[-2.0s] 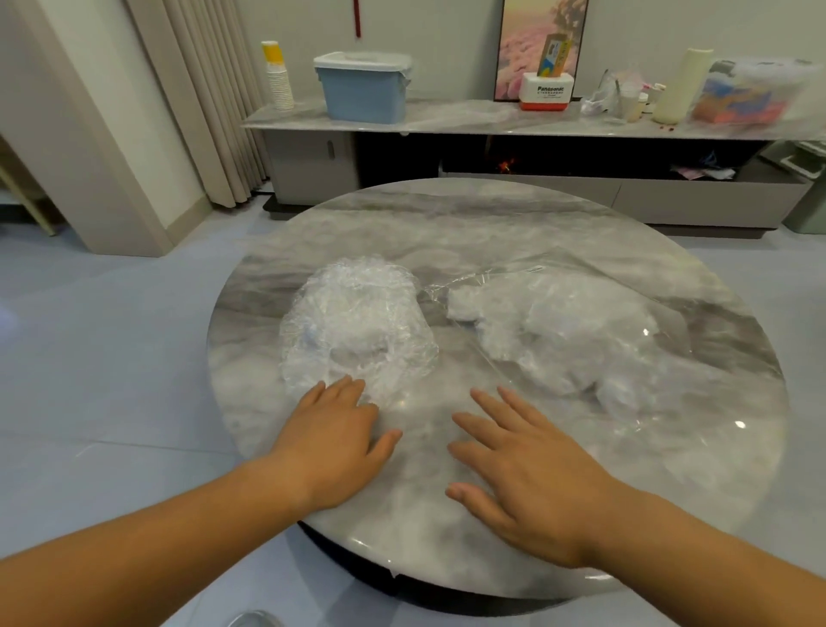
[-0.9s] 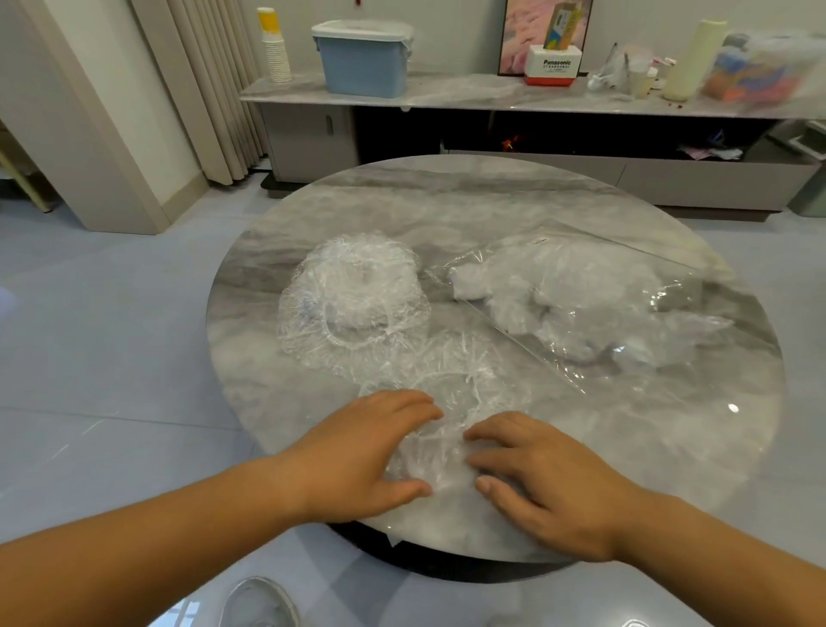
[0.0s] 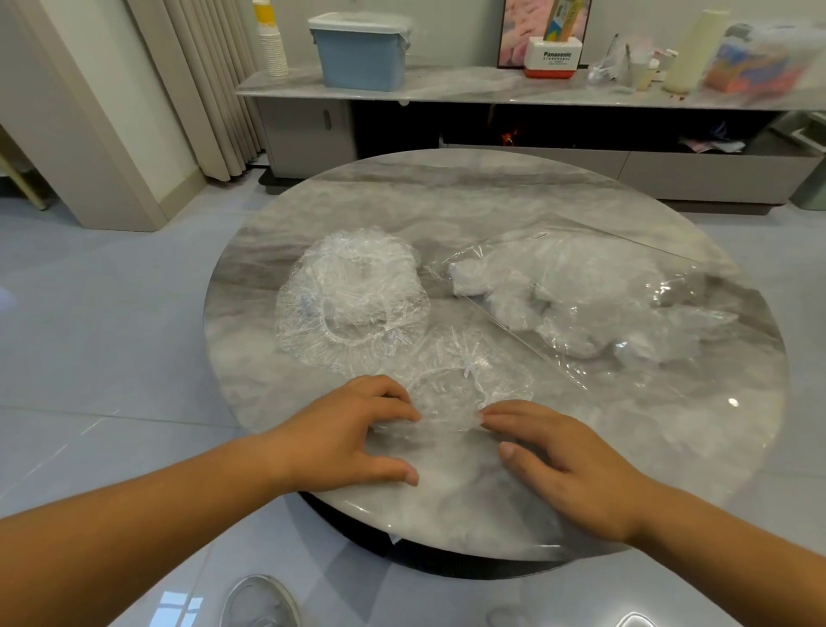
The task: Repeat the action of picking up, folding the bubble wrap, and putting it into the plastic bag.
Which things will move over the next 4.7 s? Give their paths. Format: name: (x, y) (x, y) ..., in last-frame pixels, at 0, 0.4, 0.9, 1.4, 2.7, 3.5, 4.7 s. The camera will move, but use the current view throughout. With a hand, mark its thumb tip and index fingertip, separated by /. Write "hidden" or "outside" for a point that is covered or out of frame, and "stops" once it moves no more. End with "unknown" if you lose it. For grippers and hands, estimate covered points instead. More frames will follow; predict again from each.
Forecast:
clear elastic-rimmed plastic cover: (458, 385) (458, 390) (454, 395) (438, 406) (427, 438) (426, 430) (467, 417)
left hand: (420, 476)/(425, 417) (420, 401)/(406, 424) (427, 400)/(394, 380) (428, 414)/(389, 397) (449, 404)/(400, 405) (423, 405)/(376, 403) (415, 414)/(435, 388)
right hand: (505, 445)/(473, 418) (499, 438)/(475, 417) (463, 482)/(443, 429) (460, 422)/(446, 404) (453, 502)/(438, 469) (435, 487)/(424, 463) (470, 507)/(463, 472)

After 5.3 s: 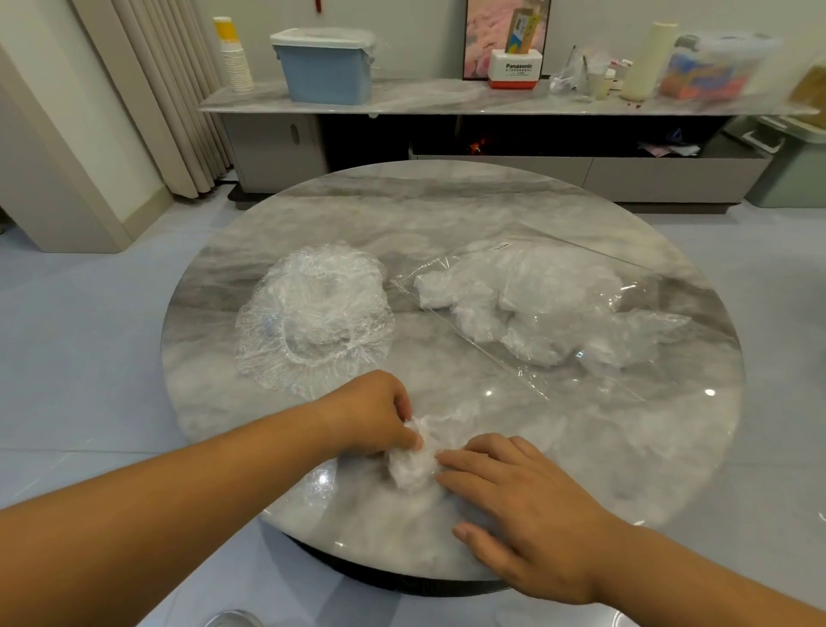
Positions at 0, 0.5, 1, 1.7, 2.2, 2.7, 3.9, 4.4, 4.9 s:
clear elastic-rimmed plastic cover: (426, 452) (438, 414) (442, 452) (426, 431) (510, 383) (666, 346) hidden hidden hidden
large clear plastic bag: (542, 306) (542, 306) (542, 306) (542, 306) (542, 306) (559, 305) (527, 305) (514, 307) (518, 308)
left hand: (423, 442)/(410, 423) (435, 417)/(438, 406) (436, 445)/(441, 430) (430, 430)/(436, 412) (514, 384)/(511, 348) (636, 408)/(605, 359) (580, 447)/(538, 355) (557, 458)/(524, 365) (546, 449)/(516, 356)
right hand: (456, 531)/(439, 484) (468, 402)/(446, 404) (476, 440)/(445, 429) (465, 482)/(445, 414) (582, 375)/(521, 392) (767, 320)/(688, 356) (592, 278)/(522, 317) (580, 255)/(518, 299) (560, 281)/(526, 311)

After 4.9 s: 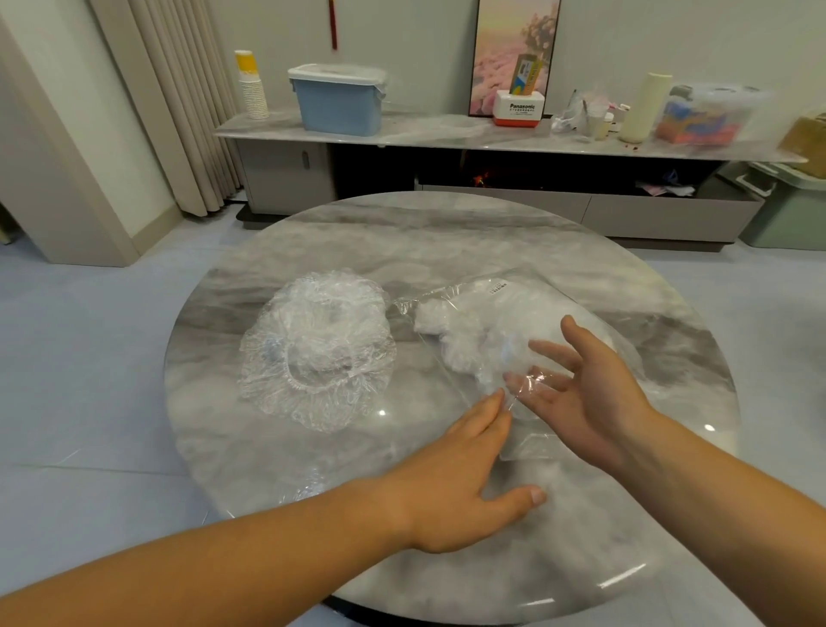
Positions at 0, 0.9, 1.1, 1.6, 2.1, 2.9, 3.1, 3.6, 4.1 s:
clear elastic-rimmed plastic cover: (318, 357) (318, 357) (318, 357) (318, 353) (381, 418) (405, 429) (405, 426) (403, 470) (405, 468)
large clear plastic bag: (516, 344) (525, 339) (535, 337) (541, 346) stops
left hand: (542, 490)/(514, 393) (549, 482)/(529, 390) (565, 484)/(561, 409) (345, 421)/(325, 440) (382, 546)/(399, 497) (372, 451)/(369, 439) (378, 441)/(370, 429) (376, 474)/(354, 457) (395, 460)/(346, 395)
right hand: (558, 321)/(525, 348) (596, 331)/(556, 352) (624, 353)/(597, 376) (419, 485)/(410, 460) (422, 518)/(407, 498) (436, 462)/(425, 437) (429, 457)/(425, 426) (437, 516)/(425, 492) (414, 403)/(402, 431)

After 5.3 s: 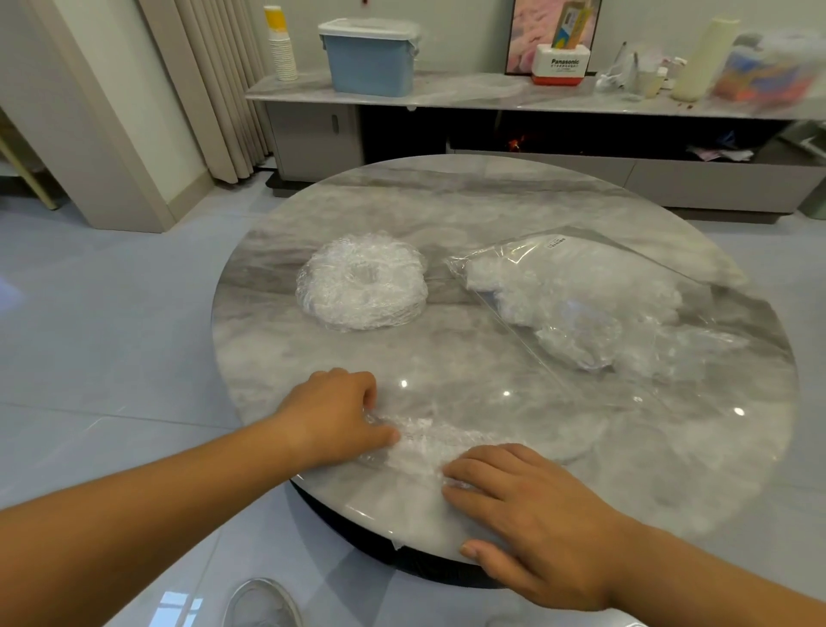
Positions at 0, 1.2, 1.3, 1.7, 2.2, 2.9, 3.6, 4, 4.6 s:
clear elastic-rimmed plastic cover: (436, 447) (431, 438) (444, 435) (482, 428) (478, 443) (488, 404) (477, 433) (480, 435) (643, 356)
left hand: (402, 430)/(373, 406) (432, 406)/(420, 417) (439, 398)/(438, 418) (450, 417)/(466, 404) (486, 429)/(461, 398) (480, 398)/(481, 392) (478, 410)/(501, 422) (492, 424)/(493, 414) (625, 344)/(618, 328)
right hand: (462, 544)/(449, 499) (440, 505)/(427, 472) (457, 512)/(440, 477) (484, 548)/(457, 488) (493, 531)/(481, 491) (536, 406)/(500, 403) (523, 453)/(491, 430) (512, 500)/(492, 425) (735, 342)/(668, 374)

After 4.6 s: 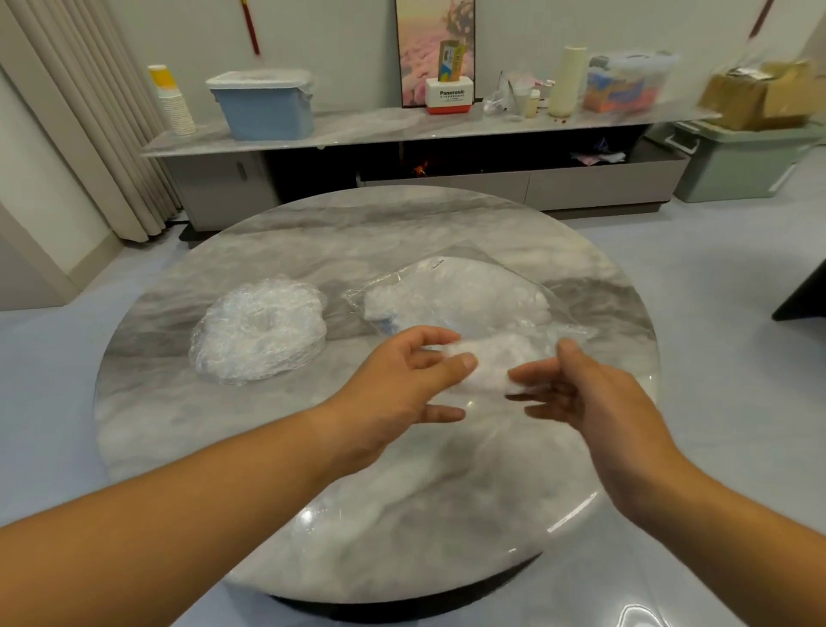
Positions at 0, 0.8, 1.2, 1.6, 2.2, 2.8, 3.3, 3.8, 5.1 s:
clear elastic-rimmed plastic cover: (259, 330) (259, 330) (259, 330) (259, 330) (259, 330) (259, 330) (248, 328) (264, 338) (341, 413)
large clear plastic bag: (467, 310) (463, 323) (440, 334) (434, 337) (428, 331) (453, 328) stops
left hand: (470, 357)/(469, 341) (512, 415)/(488, 337) (506, 443)/(492, 359) (482, 450)/(469, 368) (471, 446)/(462, 372) (347, 369)/(352, 366) (253, 379)/(236, 399) (269, 405)/(268, 366) (245, 378)/(267, 401)
right hand: (560, 339)/(514, 377) (564, 290)/(496, 318) (543, 257)/(466, 299) (527, 286)/(489, 316) (528, 271)/(467, 303) (391, 389)/(385, 393) (381, 435)/(421, 410) (365, 424)/(379, 402) (366, 486)/(348, 448)

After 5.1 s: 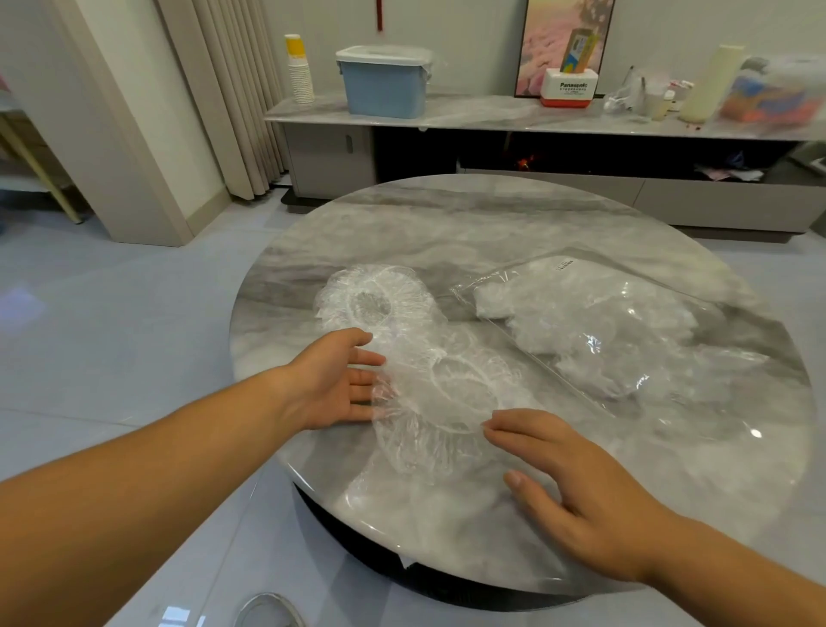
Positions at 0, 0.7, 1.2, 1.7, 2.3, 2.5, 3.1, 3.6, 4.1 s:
clear elastic-rimmed plastic cover: (458, 394) (485, 396) (474, 395) (481, 419) (490, 434) (490, 431) (482, 425) (477, 420) (466, 414)
clear elastic-rimmed plastic cover: (416, 401) (427, 408) (380, 341) (387, 345) stops
left hand: (375, 343)/(387, 368) (401, 330)/(406, 372) (355, 308)/(351, 304) (451, 463)/(457, 440) (438, 452)/(444, 452) (444, 451)/(435, 454) (446, 426)/(418, 433) (448, 408)/(405, 402) (454, 422)/(415, 364)
right hand: (507, 471)/(479, 430) (526, 507)/(500, 467) (516, 519)/(493, 472) (524, 531)/(495, 482) (530, 510)/(508, 487) (522, 483)/(492, 460) (508, 516)/(488, 475) (510, 488)/(479, 449) (486, 391)/(476, 388)

